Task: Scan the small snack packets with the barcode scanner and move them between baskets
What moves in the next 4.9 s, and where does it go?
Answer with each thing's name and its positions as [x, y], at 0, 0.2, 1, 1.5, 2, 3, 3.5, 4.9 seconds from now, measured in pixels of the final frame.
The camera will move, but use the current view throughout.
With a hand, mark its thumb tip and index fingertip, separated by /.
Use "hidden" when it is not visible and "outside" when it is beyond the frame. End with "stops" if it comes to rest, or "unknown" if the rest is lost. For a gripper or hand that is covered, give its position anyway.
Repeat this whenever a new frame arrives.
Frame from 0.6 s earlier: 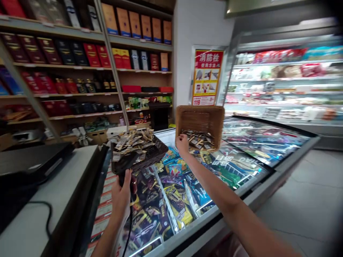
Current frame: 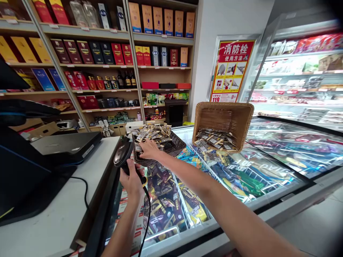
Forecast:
black barcode scanner: [124, 156] [127, 155] [171, 164] [171, 163] [168, 160] [146, 157] [153, 156] [173, 164]
small clear snack packets: [138, 148] [144, 142] [196, 148] [195, 149] [208, 140] hidden hidden hidden
small clear snack packets: hidden hidden hidden hidden hidden [161, 145] [186, 147] [210, 141]
left hand: [130, 157]/[132, 164] [134, 157]/[135, 163] [176, 170]/[171, 181] [175, 170]/[170, 180] [174, 168]/[170, 178] [152, 159]/[152, 167] [159, 160]/[158, 165] [177, 171]/[172, 181]
right hand: [140, 155]/[139, 148] [146, 146]/[143, 146] [203, 147]/[203, 145] [204, 148]/[203, 146] [209, 144]/[208, 139] [157, 146]/[162, 139] [193, 138]/[195, 134] [216, 136]/[217, 136]

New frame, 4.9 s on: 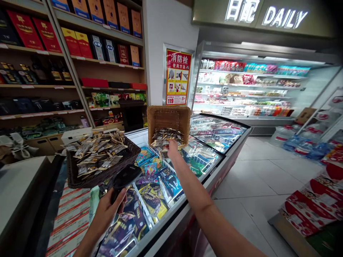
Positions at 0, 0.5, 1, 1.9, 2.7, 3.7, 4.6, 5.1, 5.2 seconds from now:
black barcode scanner: [123, 181] [104, 182] [82, 183] [131, 185] [132, 182] [106, 180] [96, 180] [129, 182] [132, 184]
small clear snack packets: hidden hidden [112, 161] [155, 155] [158, 150] hidden hidden hidden hidden
small clear snack packets: hidden hidden hidden hidden hidden hidden [145, 151] [152, 154] [153, 154]
left hand: [126, 188]/[124, 199] [111, 184]/[111, 195] [90, 185]/[93, 193] [132, 194]/[127, 205] [131, 194]/[127, 206] [112, 185]/[112, 195] [102, 185]/[105, 192] [130, 191]/[127, 200] [134, 193]/[130, 202]

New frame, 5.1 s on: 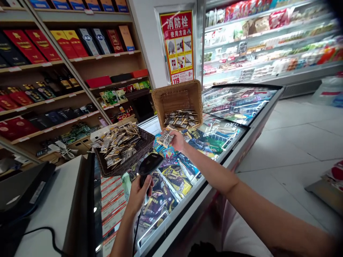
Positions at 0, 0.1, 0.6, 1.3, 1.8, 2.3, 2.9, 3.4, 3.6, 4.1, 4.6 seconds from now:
black barcode scanner: [148, 167] [152, 168] [149, 167] [145, 166] [120, 170] [114, 171] [131, 166] [143, 165] [148, 165] stops
small clear snack packets: [166, 138] [166, 139] [167, 138] [178, 111] hidden hidden hidden hidden hidden hidden hidden
small clear snack packets: hidden hidden hidden hidden hidden [127, 142] [158, 134] [164, 141] stops
left hand: [150, 175]/[151, 182] [154, 176]/[154, 184] [152, 175]/[153, 184] [148, 174]/[150, 184] [127, 172]/[132, 180] [120, 173]/[127, 181] [136, 172]/[139, 176] [146, 173]/[146, 181] [151, 174]/[150, 182] stops
right hand: [168, 133]/[162, 131] [169, 132]/[162, 131] [169, 132]/[161, 132] [178, 109]/[177, 107] [140, 135]/[137, 135] [127, 139]/[127, 140] [162, 137]/[168, 136] [165, 133]/[166, 136] stops

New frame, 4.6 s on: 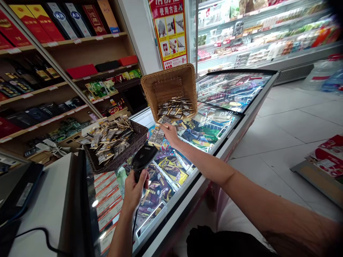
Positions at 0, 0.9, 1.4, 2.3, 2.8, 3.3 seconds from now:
black barcode scanner: [141, 160] [133, 160] [129, 161] [110, 164] [115, 163] [122, 161]
small clear snack packets: hidden hidden hidden [119, 126] [138, 124] [160, 125]
left hand: [145, 169]/[146, 178] [138, 167]/[141, 176] [134, 167]/[137, 174] [117, 168]/[125, 174] [125, 166]/[128, 173] [127, 165]/[131, 172]

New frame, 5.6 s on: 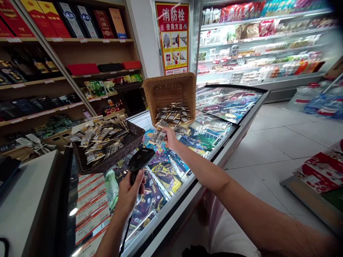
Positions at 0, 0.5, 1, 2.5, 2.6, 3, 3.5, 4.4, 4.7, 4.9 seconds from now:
black barcode scanner: [139, 162] [138, 162] [136, 161] [97, 164] [96, 165] [116, 161] [137, 162] [137, 161] stops
small clear snack packets: [162, 134] [179, 127] hidden hidden hidden hidden hidden hidden hidden hidden
small clear snack packets: hidden hidden hidden [119, 131] [122, 131] [148, 133] [155, 136] [159, 132] [176, 122] hidden
left hand: [143, 169]/[143, 180] [143, 168]/[142, 179] [140, 168]/[140, 179] [106, 166]/[111, 175] [107, 166]/[112, 176] [123, 166]/[124, 175] [140, 169]/[139, 180] [140, 168]/[140, 180] stops
right hand: [161, 131]/[165, 131] [182, 119]/[181, 118] [187, 126]/[195, 121] [118, 130]/[119, 130] [121, 127]/[123, 127] [153, 124]/[153, 125] [159, 129]/[159, 130] [162, 128]/[161, 129] [179, 119]/[178, 119] [193, 120]/[194, 119]

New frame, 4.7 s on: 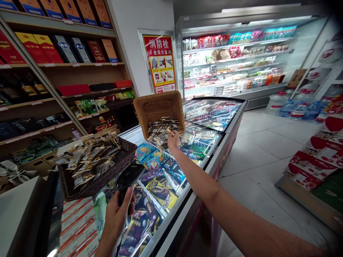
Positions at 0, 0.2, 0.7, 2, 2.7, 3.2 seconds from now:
black barcode scanner: [128, 179] [127, 179] [108, 182] [85, 189] [93, 184] [119, 180]
small clear snack packets: hidden hidden hidden hidden [135, 152] [144, 154]
left hand: [132, 187]/[131, 199] [131, 186]/[131, 199] [116, 185]/[116, 198] [95, 191]/[102, 199] [102, 186]/[106, 196] [124, 185]/[124, 195]
right hand: [170, 133]/[170, 133] [184, 133]/[185, 131] [182, 137]/[187, 132] unknown

